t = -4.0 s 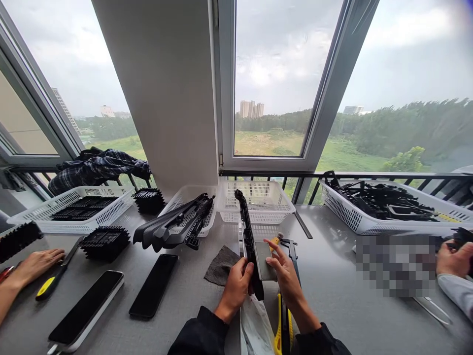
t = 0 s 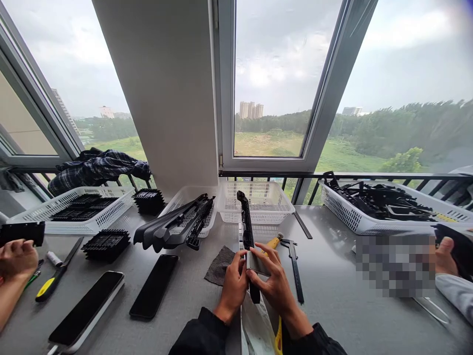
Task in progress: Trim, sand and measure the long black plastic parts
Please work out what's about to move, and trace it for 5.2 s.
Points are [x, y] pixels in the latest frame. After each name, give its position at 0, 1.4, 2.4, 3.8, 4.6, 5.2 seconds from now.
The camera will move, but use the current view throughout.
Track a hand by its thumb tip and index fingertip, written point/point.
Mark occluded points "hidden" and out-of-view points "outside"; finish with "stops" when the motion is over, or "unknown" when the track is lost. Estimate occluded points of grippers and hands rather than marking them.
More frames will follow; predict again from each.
left hand: [253, 262]/[253, 255] [249, 262]/[252, 254] [253, 272]/[259, 265] [252, 268]/[258, 262] [251, 260]/[253, 257] [256, 266]/[258, 264]
right hand: [251, 269]/[248, 250] [256, 267]/[251, 250] [258, 270]/[251, 253] [259, 267]/[254, 251] [258, 263]/[256, 247] [254, 271]/[249, 252]

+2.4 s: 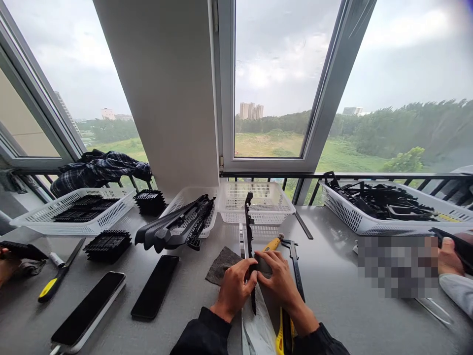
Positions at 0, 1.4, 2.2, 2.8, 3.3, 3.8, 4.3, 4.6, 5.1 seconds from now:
long black plastic part: [250, 248] [251, 246] [253, 245] [256, 247] [257, 246] [257, 246] [255, 246] [257, 248] [260, 248]
grey sanding block: [263, 265] [265, 264] [262, 259] [260, 265] [259, 264] [257, 264] [259, 261] [258, 264] [252, 270]
left hand: [254, 273]/[260, 265] [253, 269]/[259, 263] [251, 261]/[253, 258] [257, 267]/[259, 264] unknown
right hand: [258, 270]/[252, 254] [260, 268]/[255, 251] [259, 263]/[256, 248] [255, 271]/[249, 253] [256, 269]/[250, 251] [254, 273]/[247, 254] [256, 265]/[253, 247] [255, 270]/[250, 251] [250, 280]/[242, 260]

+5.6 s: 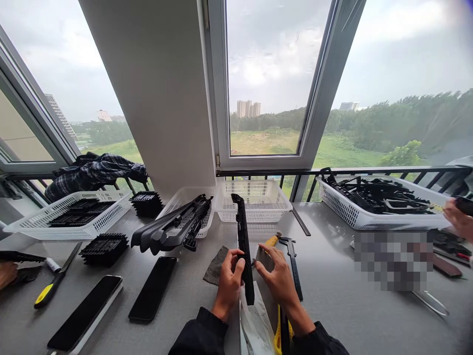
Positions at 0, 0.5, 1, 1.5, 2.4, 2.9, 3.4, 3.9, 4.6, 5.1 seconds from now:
long black plastic part: [244, 246] [241, 248] [238, 245] [250, 250] [274, 258] [283, 276] [212, 266] [229, 229] [229, 236] [227, 234]
grey sanding block: [265, 260] [265, 271] [263, 284] [258, 292] hidden hidden [270, 276] stops
white paper packet: [256, 328] [256, 328] [256, 328] [256, 328] [256, 328] [256, 328] outside [167, 295] stops
right hand: [258, 259]/[256, 245] [274, 249]/[274, 244] [270, 260]/[268, 256] [260, 254]/[262, 245] [261, 247]/[267, 239] [259, 246]/[265, 241] [264, 245]/[266, 236] [258, 240]/[259, 232] [260, 240]/[262, 239] [256, 238]/[256, 239]

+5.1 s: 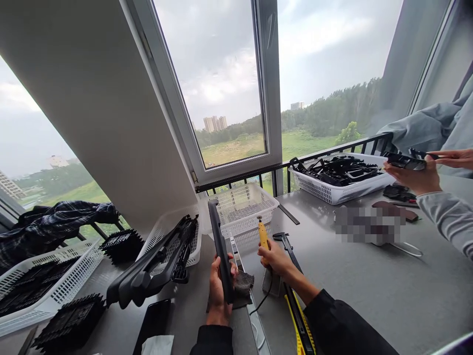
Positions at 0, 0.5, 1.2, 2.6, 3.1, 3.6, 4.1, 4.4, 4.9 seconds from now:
long black plastic part: [221, 251] [224, 252] [218, 249] [217, 248] [230, 249] [242, 249] [234, 264] [235, 266] [238, 267]
yellow corded rotary tool: [264, 242] [255, 245] [252, 243] [244, 276] [250, 257] [270, 242] [265, 266] [265, 278] [268, 275]
left hand: [222, 255]/[225, 258] [226, 255]/[228, 258] [215, 252]/[227, 253] [213, 252]/[224, 257] [237, 258]/[232, 263] [245, 262]/[242, 268] [242, 259]/[240, 266] [242, 260]/[244, 271] [244, 261]/[246, 272]
right hand: [253, 245]/[253, 247] [245, 248]/[246, 250] [251, 263]/[245, 250] [244, 288]/[249, 297] [249, 265]/[249, 276] [264, 235]/[257, 242] [253, 244]/[246, 252] [249, 258]/[248, 273] [250, 252]/[250, 268]

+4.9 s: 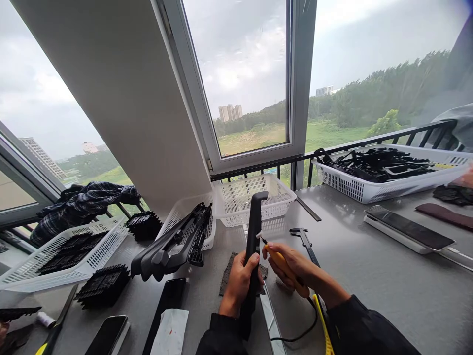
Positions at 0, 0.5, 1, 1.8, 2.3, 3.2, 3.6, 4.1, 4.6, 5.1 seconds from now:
long black plastic part: [252, 256] [261, 255] [267, 256] [257, 252] [249, 254] [257, 252] [259, 255] [263, 256] [260, 254] [253, 252]
yellow corded rotary tool: [285, 267] [289, 254] [298, 250] [291, 281] [288, 295] [292, 282] [295, 276] [297, 268] [294, 274] [291, 290]
left hand: [260, 251]/[260, 261] [269, 258]/[264, 271] [274, 266]/[268, 280] [252, 250]/[262, 271] [237, 245]/[253, 262] [255, 246]/[260, 267] [256, 248]/[264, 271] [261, 250]/[266, 273] [257, 248]/[263, 271] [248, 244]/[255, 266]
right hand: [266, 243]/[264, 258] [279, 227]/[274, 242] [287, 223]/[283, 239] [265, 254]/[263, 266] [258, 282]/[262, 299] [268, 264]/[271, 279] [275, 255]/[277, 269] [279, 247]/[280, 260] [275, 253]/[276, 267] [260, 272]/[264, 288]

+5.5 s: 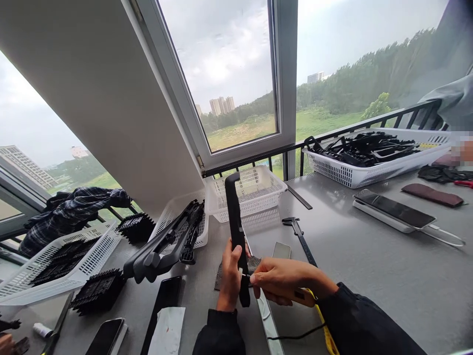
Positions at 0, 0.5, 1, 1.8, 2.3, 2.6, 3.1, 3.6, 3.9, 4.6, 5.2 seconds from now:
long black plastic part: [238, 238] [234, 243] [244, 248] [249, 248] [243, 247] [239, 246] [231, 248] [225, 247] [223, 249] [229, 254] [233, 258]
yellow corded rotary tool: [287, 292] [278, 250] [277, 247] [267, 248] [269, 252] [268, 257] [266, 261] [264, 264] [274, 261] [267, 258] [267, 258]
dark grey cloth: [235, 274] [235, 274] [235, 274] [235, 274] [235, 274] [235, 274] [235, 274] [235, 274] [235, 274] [195, 311] outside
left hand: [240, 242]/[245, 253] [238, 240]/[242, 248] [260, 250]/[251, 248] [273, 258]/[258, 250] [262, 248]/[252, 249] [252, 246]/[248, 246] [234, 241]/[238, 246] [218, 239]/[234, 248] [210, 239]/[232, 250] unknown
right hand: [248, 284]/[260, 301] [264, 234]/[256, 227] [264, 222]/[258, 225] [268, 223]/[254, 226] [261, 231]/[257, 239] [257, 237]/[253, 243] [259, 254]/[257, 237] [259, 252]/[258, 238] [268, 248]/[264, 237] [249, 275]/[245, 277] [249, 302]/[250, 292]

